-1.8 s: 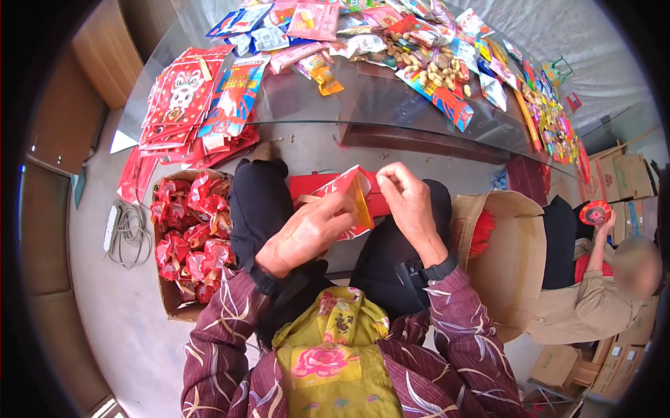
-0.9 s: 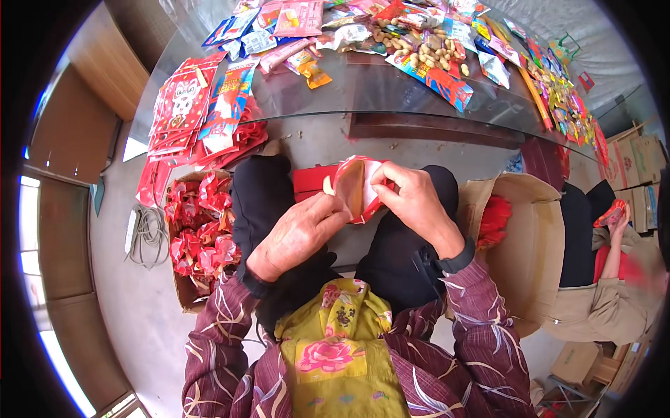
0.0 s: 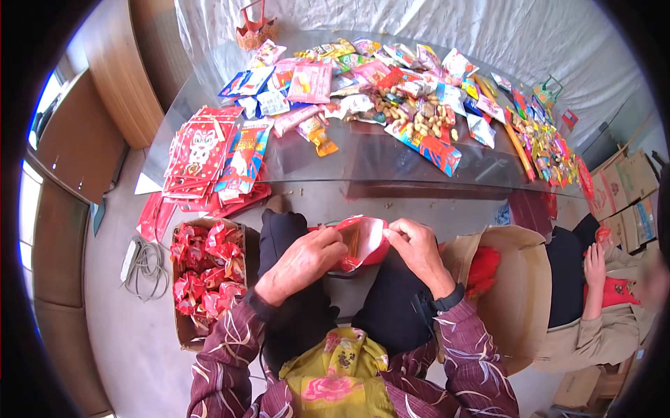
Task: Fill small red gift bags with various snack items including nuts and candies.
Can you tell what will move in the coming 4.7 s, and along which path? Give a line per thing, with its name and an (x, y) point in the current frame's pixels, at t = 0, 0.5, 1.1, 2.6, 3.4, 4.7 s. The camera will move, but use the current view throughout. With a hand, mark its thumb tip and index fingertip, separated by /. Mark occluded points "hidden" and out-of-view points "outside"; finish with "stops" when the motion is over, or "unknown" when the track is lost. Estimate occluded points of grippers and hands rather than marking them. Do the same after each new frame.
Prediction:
small red gift bag with ribbon: (358, 242) (350, 236) (350, 235) (344, 235) (341, 237) (348, 240)
white and dark red snack packet: hidden hidden hidden (370, 74) (390, 232) (372, 249)
right hand: (389, 232)/(395, 234) (404, 225)/(403, 231) (423, 230)/(417, 236) (393, 95)/(389, 86) (423, 213)/(410, 216) (393, 229)/(392, 240)

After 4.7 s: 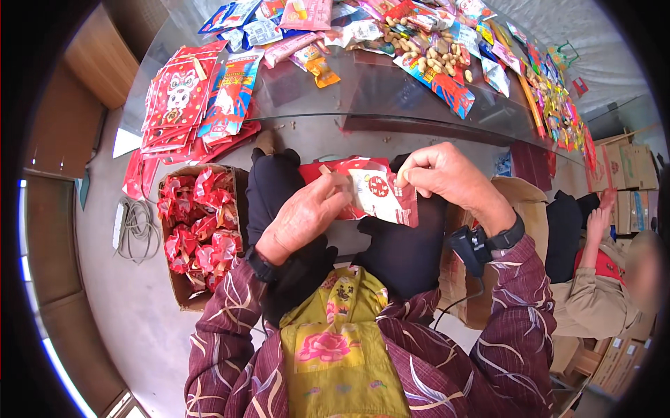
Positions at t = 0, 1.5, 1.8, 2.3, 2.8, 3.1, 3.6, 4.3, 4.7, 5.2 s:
small red gift bag with ribbon: (351, 183) (341, 178) (339, 184) (338, 193) (350, 183) (358, 181) (360, 177) stops
white and dark red snack packet: (380, 195) (350, 188) (347, 192) (344, 191) hidden hidden hidden hidden hidden hidden
handful of peanuts: hidden hidden hidden hidden hidden hidden hidden (432, 62) (436, 61) (396, 107)
left hand: (336, 204)/(347, 198) (326, 205)/(333, 193) (325, 206)/(333, 193) (321, 203)/(328, 193) (317, 222)/(328, 209) (329, 217)/(338, 206) (332, 199)/(338, 192) (333, 198)/(336, 191) (336, 197)/(339, 189) (335, 193)/(341, 185)
right hand: (403, 175)/(401, 186) (372, 164)/(362, 171) (349, 171)/(341, 176) (343, 172)/(348, 164) (365, 163)/(372, 160) (380, 163)/(385, 160) (404, 138)/(403, 138) (415, 68)/(424, 57) (428, 62)/(430, 53) (402, 120)/(392, 114)

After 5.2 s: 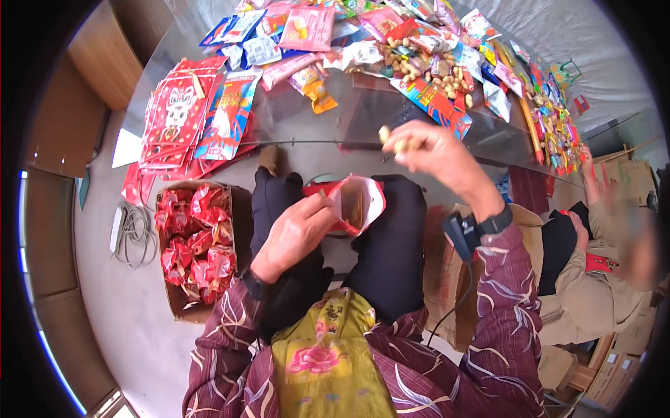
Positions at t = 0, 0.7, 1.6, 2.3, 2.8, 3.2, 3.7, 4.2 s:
bunch of peanuts with a slim red snack packet: hidden hidden (465, 93) (469, 87) (469, 96) (463, 126) hidden hidden
left hand: (331, 222)/(337, 215) (330, 228)/(337, 221) (330, 226)/(337, 220) (330, 226)/(335, 219) (327, 228)/(333, 222) (331, 229)/(338, 222) (333, 240)/(340, 234) (326, 239)/(332, 233)
right hand: (401, 153)/(392, 147) (414, 174)/(410, 169) (452, 105)/(462, 88) (455, 103)/(466, 86) (465, 105)/(472, 103) (462, 143)/(463, 128) (375, 207)/(366, 197) (383, 207)/(382, 201)

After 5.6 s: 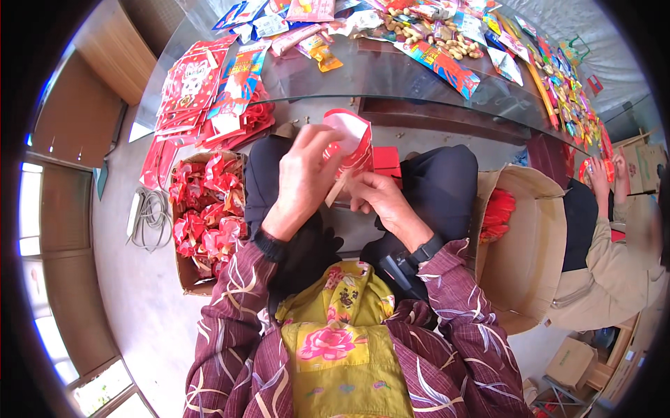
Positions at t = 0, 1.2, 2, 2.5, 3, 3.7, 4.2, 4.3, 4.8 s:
small red gift bag with ribbon: (349, 144) (343, 139) (339, 139) (342, 139) (344, 138) (342, 153) (346, 159) stops
left hand: (341, 150)/(338, 144) (341, 163)/(358, 169) (340, 161)/(357, 168) (342, 163)/(358, 170) (343, 164)/(359, 170) (345, 162)/(359, 166) (350, 173)/(364, 178) (345, 169)/(358, 170) (347, 172)/(364, 171)
right hand: (349, 181)/(344, 187) (345, 193)/(337, 192) (345, 182)/(336, 186) (342, 187)/(336, 201) (343, 190)/(336, 207) (364, 209)/(364, 205) (352, 187)/(342, 194) (348, 197)/(342, 206) (359, 194)/(350, 209)

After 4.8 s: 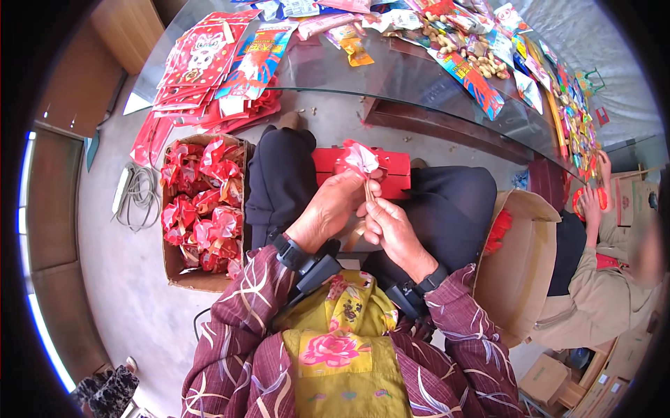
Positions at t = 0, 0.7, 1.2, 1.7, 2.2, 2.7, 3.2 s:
small red gift bag with ribbon: (359, 161) (359, 169) (359, 157) (369, 158) (374, 154) (363, 163) (363, 166)
left hand: (361, 175)/(379, 176) (358, 176)/(371, 179) (360, 165)/(371, 170) (362, 169)/(363, 169) (360, 161)/(369, 161) (357, 162)/(366, 160) (360, 165)/(356, 164)
right hand: (372, 200)/(360, 215) (359, 213)/(360, 219) (375, 185)/(375, 188) (381, 176)/(376, 176) (395, 166)/(385, 161) (376, 166)/(368, 158) (366, 172)/(362, 160)

